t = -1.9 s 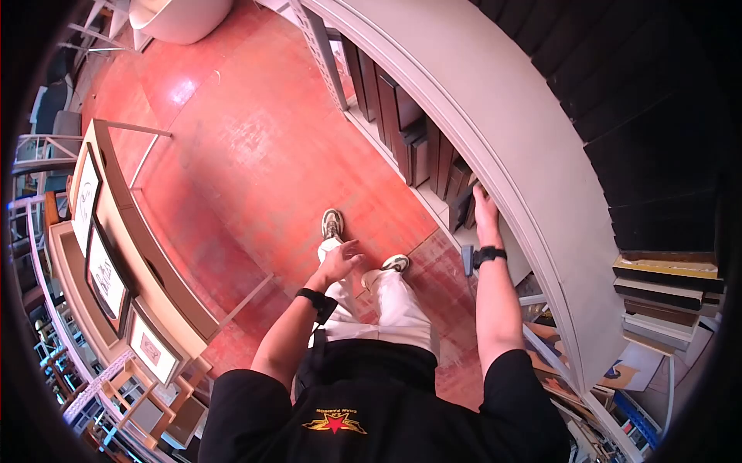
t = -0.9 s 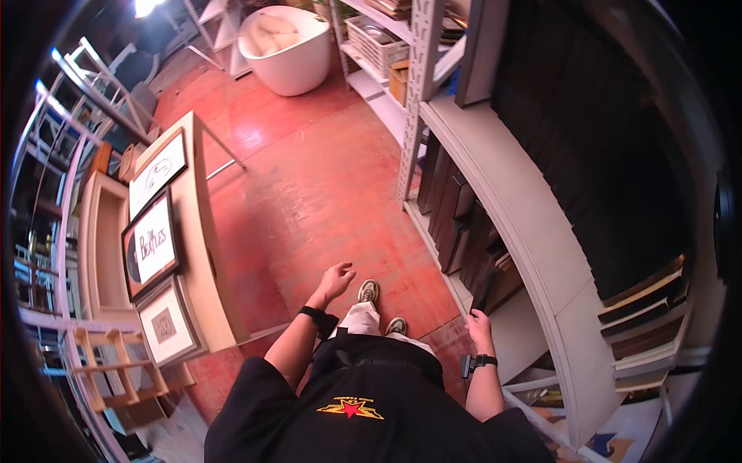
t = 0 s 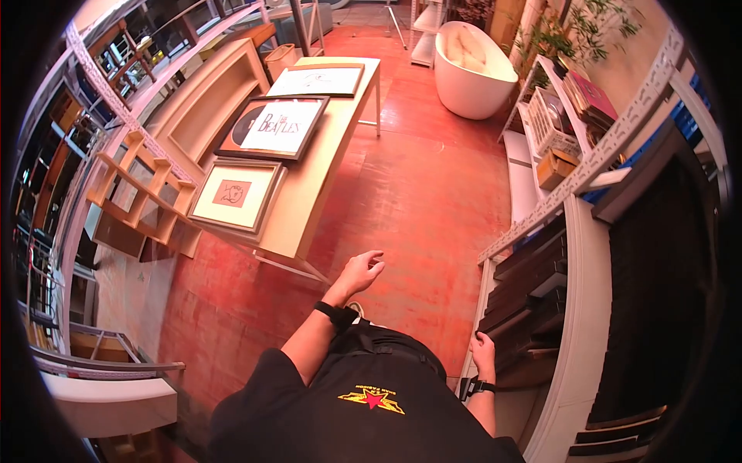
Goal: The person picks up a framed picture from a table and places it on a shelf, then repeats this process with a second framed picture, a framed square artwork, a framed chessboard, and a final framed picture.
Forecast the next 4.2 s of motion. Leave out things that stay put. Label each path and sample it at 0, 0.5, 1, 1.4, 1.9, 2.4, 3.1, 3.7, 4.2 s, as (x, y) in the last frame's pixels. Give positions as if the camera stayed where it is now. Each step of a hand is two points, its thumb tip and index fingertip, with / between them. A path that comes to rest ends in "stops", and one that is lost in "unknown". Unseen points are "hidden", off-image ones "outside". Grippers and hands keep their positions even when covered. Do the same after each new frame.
left hand: (382, 263)/(379, 252) (326, 240)/(325, 233) (299, 229)/(299, 223) (303, 216)/(303, 212) (325, 161)/(322, 160) (315, 122)/(311, 118) (324, 134)/(307, 131) (323, 131)/(301, 133) (323, 127)/(306, 131)
right hand: (472, 340)/(478, 333) (438, 300)/(445, 292) (421, 274)/(429, 267) (420, 252)/(427, 245) (431, 187)/(436, 184) (416, 161)/(421, 159) (405, 122)/(408, 122) (359, 87)/(367, 85) (356, 98)/(368, 90)

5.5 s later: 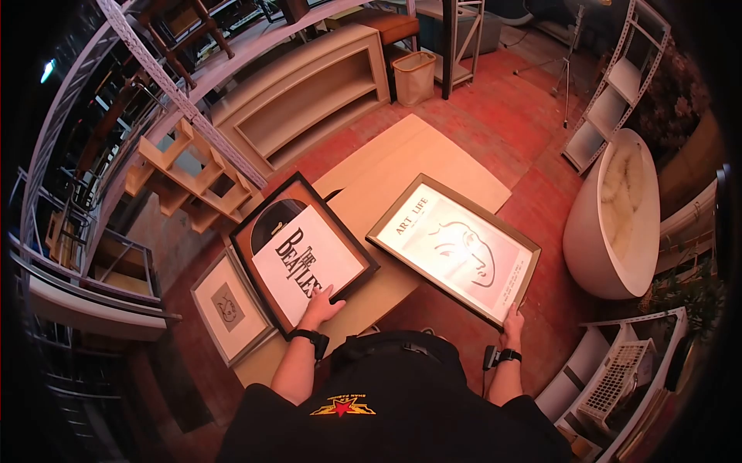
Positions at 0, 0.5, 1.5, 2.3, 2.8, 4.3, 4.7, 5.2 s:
framed Art Life face poster: (454, 249) (462, 268) (492, 285) (478, 320) (452, 411) outside outside outside
left hand: (344, 304)/(330, 284) (352, 266)/(345, 261) (431, 288)/(430, 265) (423, 292)/(439, 274) (445, 360)/(469, 360) outside outside outside
right hand: (513, 303)/(506, 305) (522, 330)/(514, 329) (527, 346)/(519, 344) (493, 392)/(482, 397) outside/(400, 458) outside outside outside

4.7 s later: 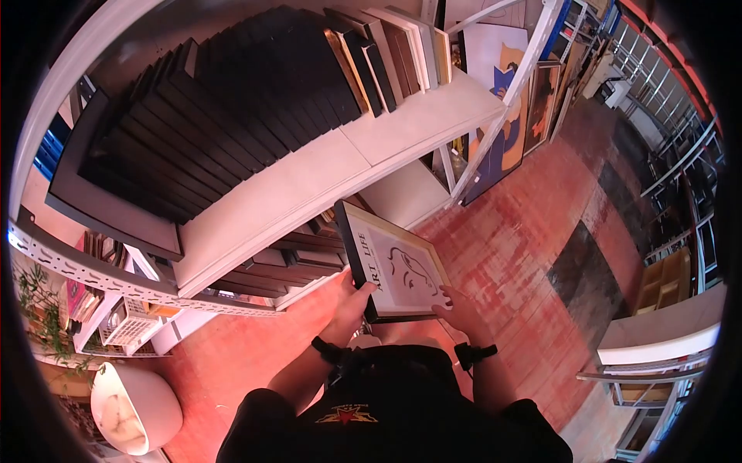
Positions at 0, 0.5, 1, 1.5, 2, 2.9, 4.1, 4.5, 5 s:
framed Art Life face poster: (394, 265) (432, 234) (437, 219) (409, 214) (398, 193) hidden (342, 218) (348, 222) hidden
left hand: (376, 287)/(369, 270) (425, 249)/(416, 236) (442, 230)/(428, 225) (409, 233)/(401, 232) (376, 313)/(374, 312) (407, 336)/(406, 337) (421, 345)/(418, 345) (422, 348)/(419, 349) (395, 375)/(391, 372)
right hand: (435, 308)/(443, 288) (453, 282)/(446, 254) (457, 263)/(448, 244) (443, 243)/(437, 232) (401, 202)/(402, 199) (360, 213)/(357, 206) (343, 214)/(342, 209) (373, 227)/(367, 224) (374, 257)/(366, 256)

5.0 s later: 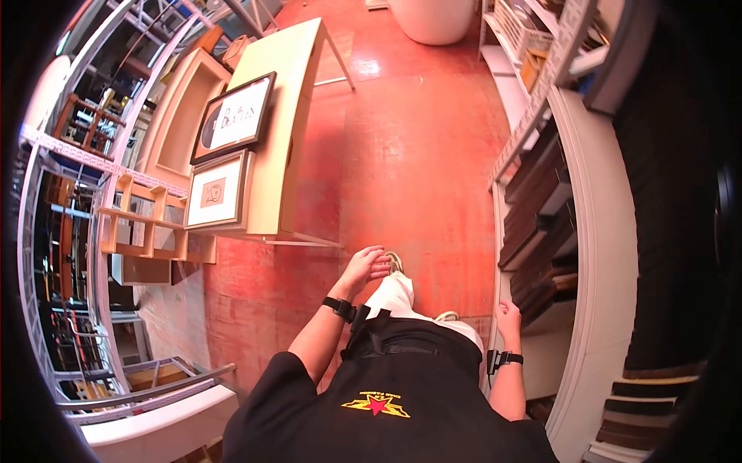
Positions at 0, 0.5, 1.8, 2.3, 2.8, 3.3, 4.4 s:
left hand: (379, 250)/(382, 248) (336, 199)/(343, 200) (278, 158)/(283, 162) (249, 145)/(254, 149) (241, 151)/(241, 161) (246, 154)/(246, 168) (235, 166)/(242, 176)
right hand: (498, 306)/(502, 300) (470, 234)/(477, 228) (414, 113)/(417, 110) (375, 103)/(381, 100) (351, 89)/(355, 87) (276, 72)/(277, 68) (258, 86)/(270, 85)

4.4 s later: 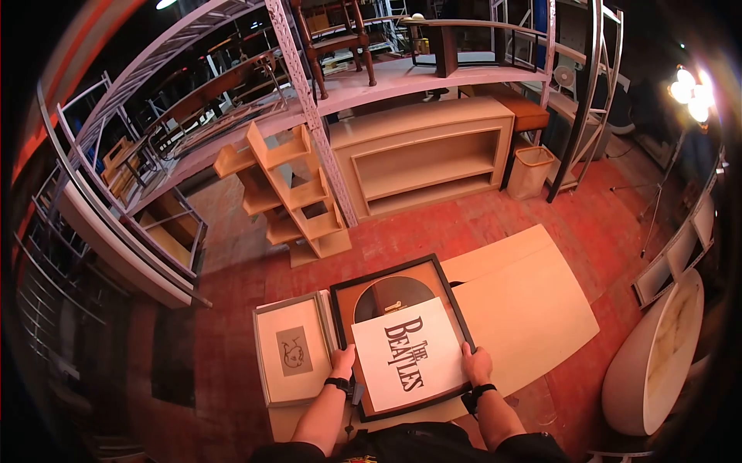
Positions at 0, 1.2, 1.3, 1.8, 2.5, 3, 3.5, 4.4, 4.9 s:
framed Beatles record picture: (402, 337) (450, 369) (455, 384) (424, 458) outside outside outside outside hidden
left hand: (352, 346)/(348, 352) (346, 399)/(351, 390) (343, 419)/(353, 399) (285, 454)/(316, 431) outside outside outside outside unknown
right hand: (466, 345)/(475, 355) (541, 392)/(523, 391) (545, 405)/(527, 396) outside unknown

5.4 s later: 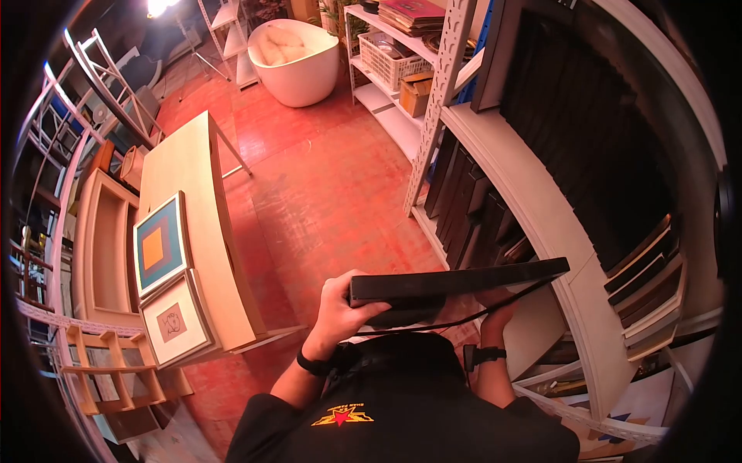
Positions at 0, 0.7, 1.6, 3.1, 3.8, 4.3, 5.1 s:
framed Beatles record picture: (454, 295) (424, 293) (421, 281) (415, 275) (416, 280) (420, 287) (444, 308)
left hand: (390, 303)/(378, 289) (348, 300)/(337, 285) (349, 285)/(338, 271) (343, 278)/(333, 264) (343, 285)/(332, 273) (350, 295)/(339, 282) (395, 328)/(383, 315)
right hand: (519, 296)/(497, 289) (496, 289)/(480, 279) (494, 279)/(470, 276) (487, 270)/(468, 264) (483, 276)/(466, 270) (490, 281)/(473, 272) (523, 286)/(517, 275)

